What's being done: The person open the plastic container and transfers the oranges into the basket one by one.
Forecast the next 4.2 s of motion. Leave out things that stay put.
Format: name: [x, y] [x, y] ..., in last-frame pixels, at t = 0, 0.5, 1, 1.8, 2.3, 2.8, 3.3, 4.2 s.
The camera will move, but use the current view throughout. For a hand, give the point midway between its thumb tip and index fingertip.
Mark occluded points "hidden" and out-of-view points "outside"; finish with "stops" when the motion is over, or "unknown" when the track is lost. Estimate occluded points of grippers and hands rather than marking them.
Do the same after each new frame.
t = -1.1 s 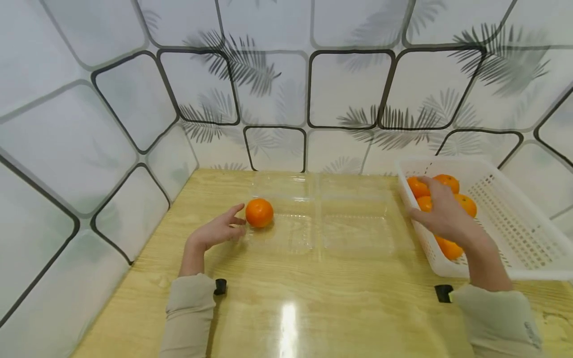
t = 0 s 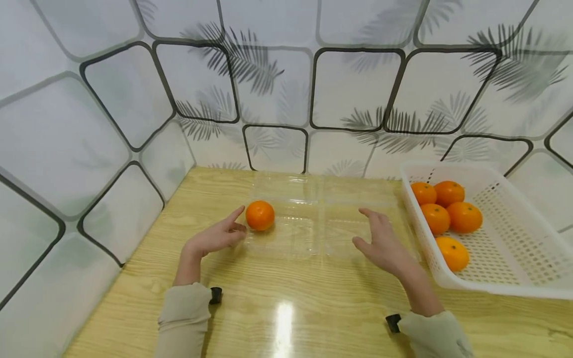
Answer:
right hand: [357, 222] [356, 223] [349, 227] [347, 231] [336, 230] [295, 216] [279, 205] [267, 204]

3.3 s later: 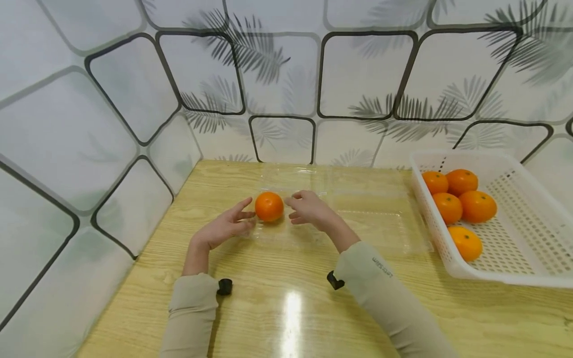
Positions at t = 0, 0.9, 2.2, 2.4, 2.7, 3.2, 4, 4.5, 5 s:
orange: [269, 207] [266, 207] [276, 208] [279, 206] [283, 205] [298, 202] [329, 194] [357, 185] [409, 173]
right hand: [288, 197] [275, 195] [272, 202] [275, 203] [280, 205] [294, 202] [326, 194] [354, 185] [401, 172]

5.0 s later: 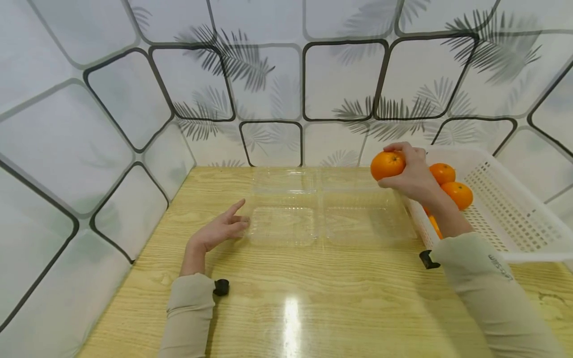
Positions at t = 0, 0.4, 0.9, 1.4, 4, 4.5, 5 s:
orange: [388, 166] [421, 166] [446, 176] [468, 193] [468, 219] stops
right hand: [381, 166] [413, 163] [438, 173] [458, 190] [467, 218] unknown

